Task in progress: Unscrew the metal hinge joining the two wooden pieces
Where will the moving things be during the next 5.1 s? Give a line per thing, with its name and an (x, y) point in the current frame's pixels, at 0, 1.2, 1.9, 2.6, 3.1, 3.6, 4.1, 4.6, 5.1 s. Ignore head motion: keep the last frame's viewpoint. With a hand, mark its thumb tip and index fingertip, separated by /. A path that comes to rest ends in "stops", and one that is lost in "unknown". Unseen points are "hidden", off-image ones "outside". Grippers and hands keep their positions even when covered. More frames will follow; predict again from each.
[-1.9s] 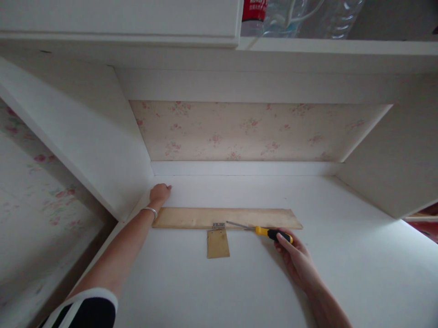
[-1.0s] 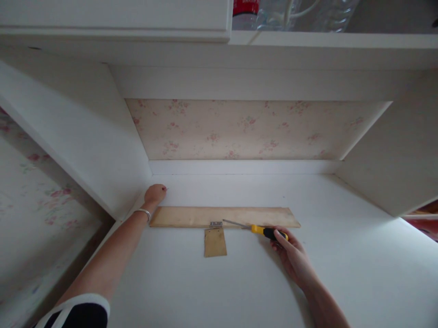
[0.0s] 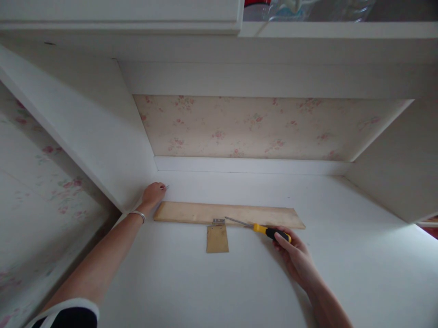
yellow and black screwdriver: (261, 230) (250, 213) hidden hidden hidden (218, 198) (215, 199) (212, 200) (208, 198)
left hand: (165, 188)/(166, 187) (214, 228)/(215, 227) (212, 227)/(215, 226) stops
right hand: (277, 236)/(278, 229) (266, 191)/(261, 187) unknown

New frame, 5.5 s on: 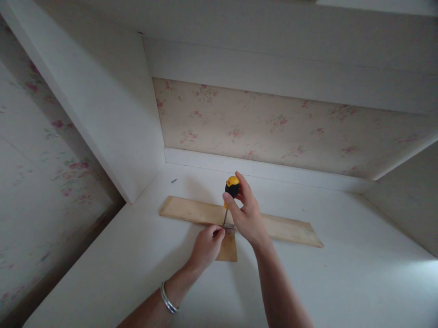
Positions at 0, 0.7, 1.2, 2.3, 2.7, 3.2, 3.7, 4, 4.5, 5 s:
left hand: (223, 229)/(225, 233) (223, 229)/(225, 233) (223, 229)/(226, 234) (223, 229)/(226, 233) (223, 229)/(226, 234) (223, 230)/(226, 233) (224, 229)/(226, 234) (223, 229)/(225, 234) (224, 232)/(226, 237) (224, 233)/(222, 243)
right hand: (226, 198)/(237, 173) (228, 194)/(241, 175) (230, 192)/(241, 174) (235, 191)/(244, 171) (228, 194)/(239, 176) (231, 192)/(243, 173) (232, 190)/(241, 173) (227, 176)/(239, 179) (228, 195)/(240, 194) (232, 205)/(237, 191)

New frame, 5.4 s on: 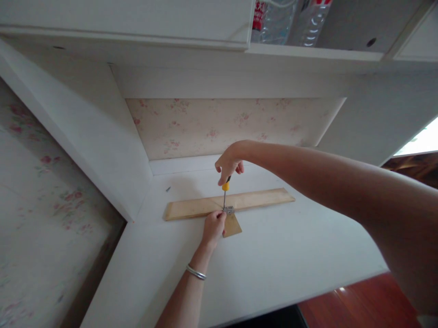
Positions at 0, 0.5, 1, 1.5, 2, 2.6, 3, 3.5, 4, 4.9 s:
left hand: (226, 214)/(226, 222) (226, 215)/(226, 222) (226, 214)/(226, 222) (226, 214)/(226, 222) (225, 215)/(227, 220) (224, 214)/(227, 221) (224, 215)/(227, 221) (224, 214)/(227, 222) (220, 213)/(221, 211) (217, 216)/(223, 211)
right hand: (225, 186)/(225, 175) (224, 181)/(225, 177) (224, 183)/(220, 177) (223, 180)/(226, 176) (224, 183)/(219, 177) (227, 181)/(220, 177) (225, 181)/(221, 177) (223, 181)/(221, 176) (221, 178)/(227, 177) (229, 180)/(224, 178)

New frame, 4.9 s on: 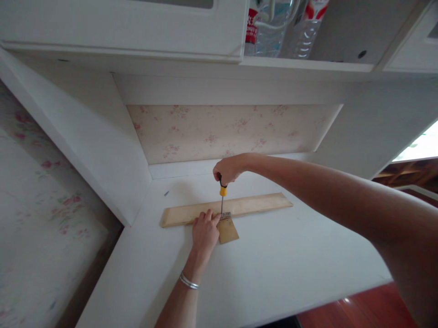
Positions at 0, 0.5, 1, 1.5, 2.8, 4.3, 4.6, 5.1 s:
yellow and black screwdriver: (223, 191) (221, 192) (223, 192) (222, 192) (220, 190) (291, 217) (293, 222) (287, 227)
left hand: (214, 221)/(220, 216) (214, 222)/(220, 216) (214, 221)/(220, 215) (214, 221)/(220, 216) (214, 221)/(220, 216) (226, 212)/(227, 216) stops
right hand: (225, 185)/(221, 183) (220, 190)/(218, 183) (217, 185)/(220, 183) (224, 186)/(214, 182) (219, 188)/(212, 181) (308, 221)/(304, 219) (311, 227)/(307, 225) (305, 231)/(300, 226)

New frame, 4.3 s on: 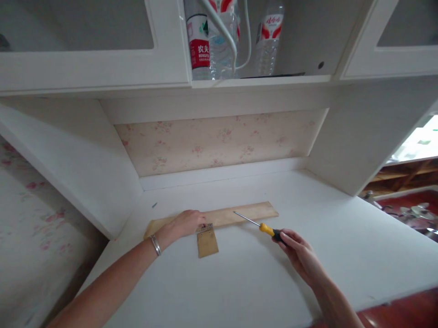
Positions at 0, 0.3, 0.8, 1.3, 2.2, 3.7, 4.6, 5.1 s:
yellow and black screwdriver: (268, 231) (270, 236) (265, 240) (264, 240) (262, 239) (261, 237) (261, 238) (276, 238)
small metal screw: hidden hidden (206, 224) (185, 218) (155, 211) (154, 199) (149, 210) (148, 211)
right hand: (282, 235)/(281, 232) (286, 241)/(285, 238) (280, 245)/(279, 240) (278, 246)/(277, 239) (276, 243)/(276, 238) (273, 238)/(274, 235) (275, 241)/(275, 236) (293, 232)/(289, 231)

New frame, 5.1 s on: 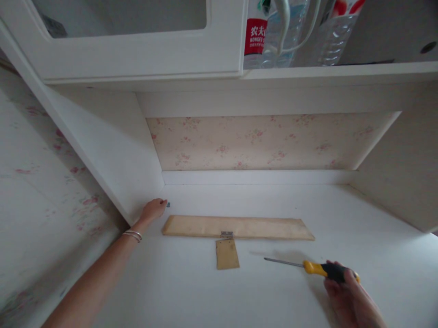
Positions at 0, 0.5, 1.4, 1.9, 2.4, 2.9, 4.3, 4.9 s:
yellow and black screwdriver: (314, 268) (272, 219) (241, 212) (231, 210) (223, 207) (224, 208) (227, 211) (229, 213)
left hand: (168, 201)/(165, 210) (222, 236)/(224, 234) (224, 236)/(228, 235) stops
right hand: (342, 267)/(334, 263) (299, 204)/(291, 200) (247, 193)/(249, 195) (228, 192)/(233, 194) (216, 195)/(223, 195) (220, 202)/(230, 204) (220, 206)/(232, 203) (230, 212)/(228, 202)

